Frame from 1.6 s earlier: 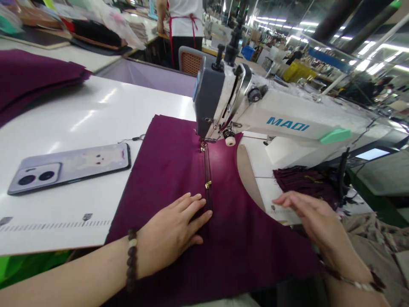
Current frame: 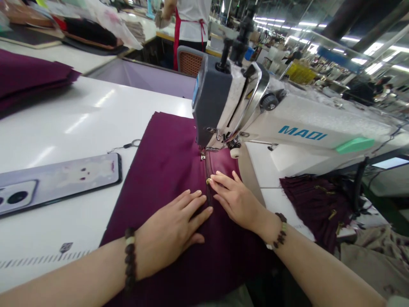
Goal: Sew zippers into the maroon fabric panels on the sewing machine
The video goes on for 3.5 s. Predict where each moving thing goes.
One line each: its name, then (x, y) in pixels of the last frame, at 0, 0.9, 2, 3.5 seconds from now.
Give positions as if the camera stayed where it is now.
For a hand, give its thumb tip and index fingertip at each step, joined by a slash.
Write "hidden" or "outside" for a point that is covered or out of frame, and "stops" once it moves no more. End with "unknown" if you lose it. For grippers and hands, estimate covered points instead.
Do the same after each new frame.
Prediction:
maroon fabric panel: (192, 203) (188, 178) (189, 173) (189, 166)
tan lining piece with zipper: (248, 173) (245, 162) stops
left hand: (205, 236)/(212, 212) (203, 195)/(210, 180) (199, 200)/(204, 181) (205, 204)/(209, 179)
right hand: (217, 194)/(207, 182) (211, 168)/(206, 158) (207, 168)/(206, 155) (209, 164)/(205, 156)

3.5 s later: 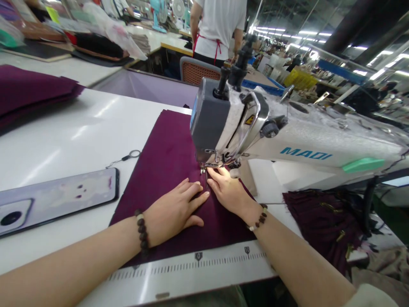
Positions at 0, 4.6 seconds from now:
maroon fabric panel: (189, 181) (241, 175)
tan lining piece with zipper: (247, 177) (235, 228)
left hand: (204, 223)/(209, 195) (190, 175)/(202, 173)

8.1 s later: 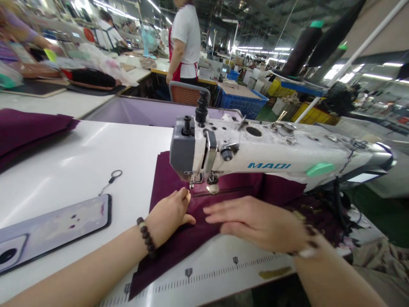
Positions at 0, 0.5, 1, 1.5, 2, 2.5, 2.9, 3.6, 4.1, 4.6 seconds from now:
maroon fabric panel: (217, 200) (216, 202) (210, 202) (207, 201) (205, 199) stops
left hand: (192, 218)/(189, 200) (192, 217)/(190, 200) (195, 214)/(190, 193) (197, 213)/(189, 191) (196, 212)/(190, 191) (196, 212)/(191, 194) stops
right hand: (225, 223)/(209, 220) (261, 95)/(267, 103) (232, 196)/(220, 192) (202, 200)/(194, 190) (202, 200)/(194, 191) (201, 200)/(194, 190) (202, 199)/(194, 190) (200, 198)/(194, 192) (197, 199)/(194, 192) (196, 199)/(195, 191)

